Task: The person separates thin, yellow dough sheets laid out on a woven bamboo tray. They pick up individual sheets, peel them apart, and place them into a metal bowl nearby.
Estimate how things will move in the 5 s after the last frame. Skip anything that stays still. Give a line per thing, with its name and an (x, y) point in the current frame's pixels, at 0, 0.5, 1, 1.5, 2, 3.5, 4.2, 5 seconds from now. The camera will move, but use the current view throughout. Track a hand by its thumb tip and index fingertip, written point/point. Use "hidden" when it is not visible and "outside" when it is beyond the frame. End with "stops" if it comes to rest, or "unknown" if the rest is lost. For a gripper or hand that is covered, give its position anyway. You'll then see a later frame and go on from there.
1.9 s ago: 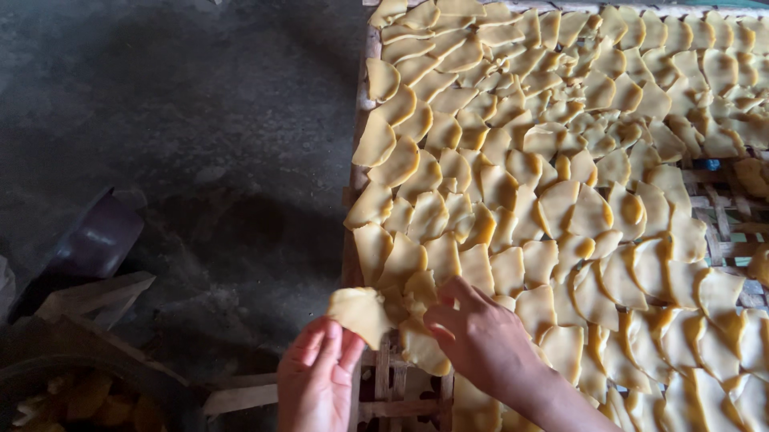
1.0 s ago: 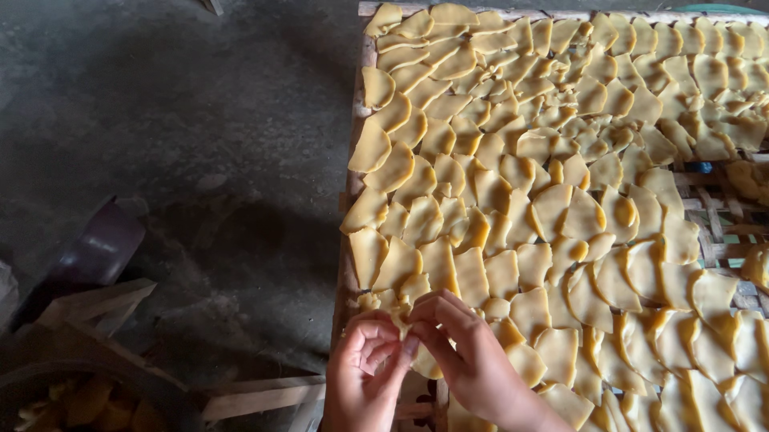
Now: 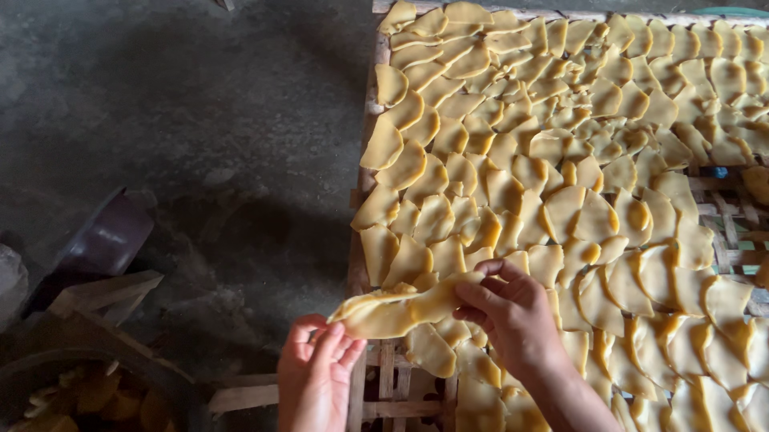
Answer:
small stack of yellow dough slices: (370, 316) (288, 316) (274, 333) (337, 344) (437, 379) hidden hidden hidden
stretched yellow dough slice: (447, 295) (439, 269) (402, 318) (393, 343) (394, 333) hidden hidden hidden
left hand: (340, 326)/(336, 325) (256, 329)/(250, 322) (241, 330)/(247, 324) (336, 349)/(336, 330) (427, 392)/(423, 368) outside outside outside/(743, 196)
right hand: (468, 283)/(471, 274) (474, 251)/(471, 248) (416, 325)/(404, 305) (390, 325)/(385, 323) (441, 366)/(435, 355) outside outside outside

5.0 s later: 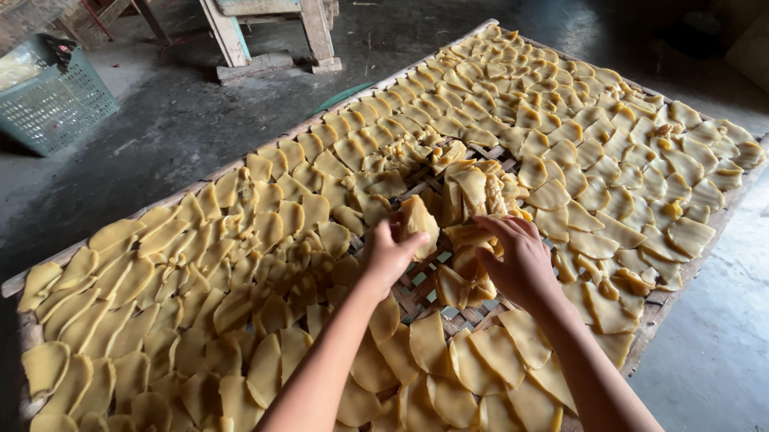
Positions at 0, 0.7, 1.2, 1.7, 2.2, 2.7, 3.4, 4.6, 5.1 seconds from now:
thick stack of yellow dough slices: (418, 223) (297, 391) outside outside outside outside outside outside outside
left hand: (427, 240)/(400, 223) (308, 394)/(314, 345) outside/(248, 395) outside outside outside outside outside outside
right hand: (476, 253)/(477, 216) (336, 416)/(336, 374) outside/(277, 431) outside outside outside outside outside outside

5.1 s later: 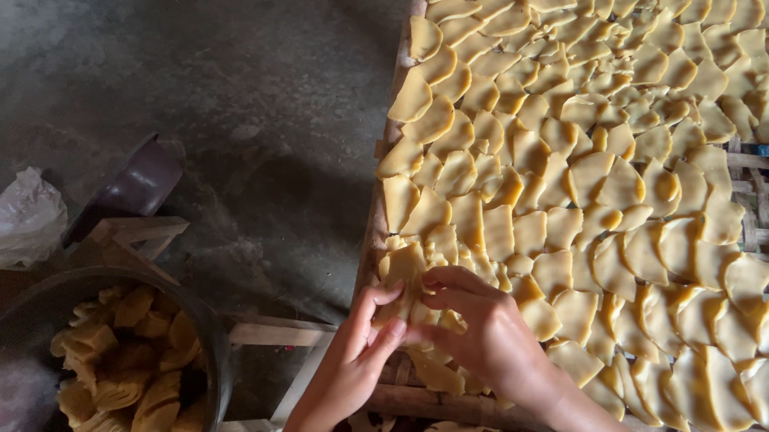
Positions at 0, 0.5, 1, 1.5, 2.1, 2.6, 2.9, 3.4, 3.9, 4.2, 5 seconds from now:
thick stack of yellow dough slices: (401, 288) (402, 276) (399, 317) (310, 306) (342, 297) (321, 294) (330, 295) (324, 291) (329, 288) (349, 295) (411, 303)
thin yellow dough slice: hidden hidden (439, 296) (423, 360) (381, 351) (383, 360) (387, 361) (386, 358) (378, 363) (378, 369) (407, 372)
left hand: (406, 323)/(403, 301) (408, 312)/(398, 290) (407, 324)/(400, 297) (291, 325)/(294, 294) (320, 328)/(319, 284) (304, 307)/(310, 282) (309, 308)/(308, 282) (296, 302)/(305, 282) (301, 301)/(308, 284) (333, 316)/(329, 293) (404, 306)/(386, 273)
right hand: (416, 331)/(423, 298) (425, 323)/(421, 306) (428, 305)/(434, 284) (406, 348)/(410, 348) (402, 353)/(381, 344) (402, 349)/(370, 338) (376, 349)/(367, 347) (370, 363)/(360, 345) (392, 372)/(354, 345) (383, 378)/(371, 359) (426, 306)/(425, 284)

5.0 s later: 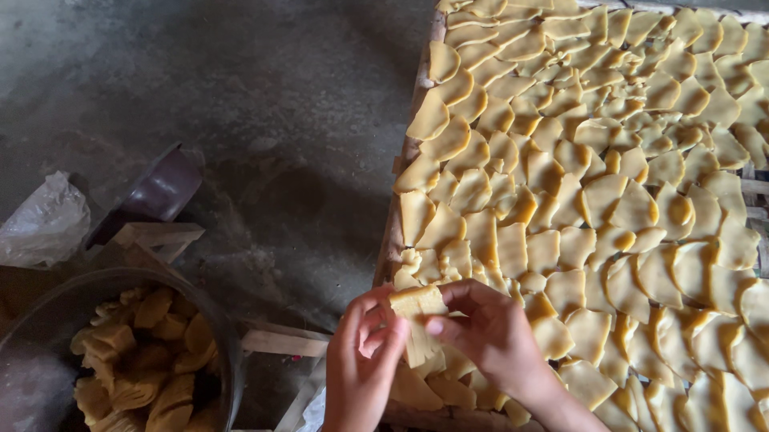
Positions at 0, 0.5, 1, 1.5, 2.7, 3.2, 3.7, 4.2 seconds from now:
thick stack of yellow dough slices: (417, 319) (408, 319) (410, 326) (388, 328) (442, 328) (359, 304) (378, 302) (694, 355)
thin yellow dough slice: hidden hidden hidden (428, 309) hidden (403, 344) hidden hidden
thin yellow dough slice: hidden hidden hidden hidden hidden (483, 294) (465, 304) hidden
left hand: (410, 322)/(393, 289) (421, 319)/(391, 316) (418, 322)/(396, 316) (387, 323)/(373, 308) (449, 328)/(426, 311) (353, 304)/(351, 281) (368, 293)/(362, 276) (702, 339)/(674, 321)
right hand: (432, 322)/(432, 300) (442, 325)/(431, 320) (434, 324)/(430, 313) (430, 316)/(442, 306) (456, 334)/(464, 330) (500, 280)/(493, 275) (461, 318)/(468, 275) outside

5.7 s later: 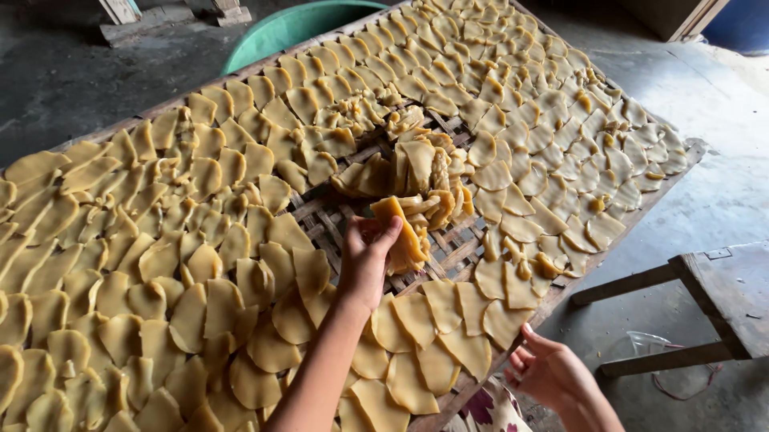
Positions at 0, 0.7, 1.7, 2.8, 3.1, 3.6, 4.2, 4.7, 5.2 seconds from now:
thick stack of yellow dough slices: (400, 235) (348, 236) (309, 243) (307, 246) (300, 254) (285, 253) outside outside outside
clump of yellow dough sheets: (416, 166) (416, 166) (379, 169) (364, 163) (366, 162) (381, 154) (150, 275) outside hidden
left hand: (395, 220)/(384, 220) (340, 226)/(332, 229) (298, 232)/(291, 242) (298, 234)/(289, 241) (292, 241)/(282, 246) (271, 242)/(264, 248) outside unknown
right hand: (525, 326)/(517, 334) (421, 229)/(422, 181) (350, 175)/(335, 135) (359, 189)/(327, 166) (358, 185)/(329, 168) (373, 158)/(366, 128) (131, 261)/(107, 241) outside outside

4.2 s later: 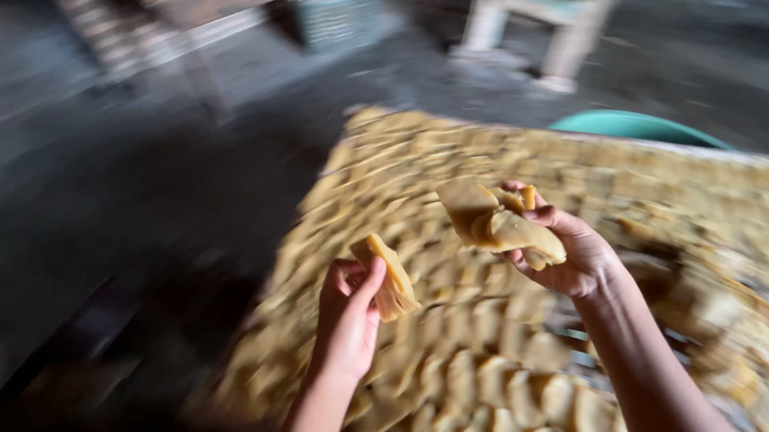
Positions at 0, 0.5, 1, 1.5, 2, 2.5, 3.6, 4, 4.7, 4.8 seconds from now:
thick stack of yellow dough slices: (386, 276) outside (151, 384) (546, 271) (600, 298) (581, 293) (120, 420) outside (496, 293) (531, 296)
clump of yellow dough sheets: (499, 224) (76, 431) hidden hidden hidden hidden hidden hidden hidden hidden
clump of yellow dough sheets: (732, 303) (732, 303) (732, 303) (732, 303) (731, 300) (705, 313) (219, 329) hidden hidden hidden
left hand: (373, 265)/(365, 268) outside (127, 381)/(125, 392) (546, 255)/(527, 261) (603, 284)/(581, 284) (584, 279)/(562, 281) (97, 414)/(96, 426) outside (495, 279)/(481, 282) (531, 279)/(513, 282)
right hand: (531, 212)/(512, 189) (72, 393)/(86, 388) (215, 316)/(219, 316) (628, 301)/(649, 279) (668, 301)/(718, 281) (659, 332)/(687, 292) (199, 317)/(219, 278) (74, 419)/(125, 412) (554, 289)/(565, 265) (603, 296)/(614, 259)

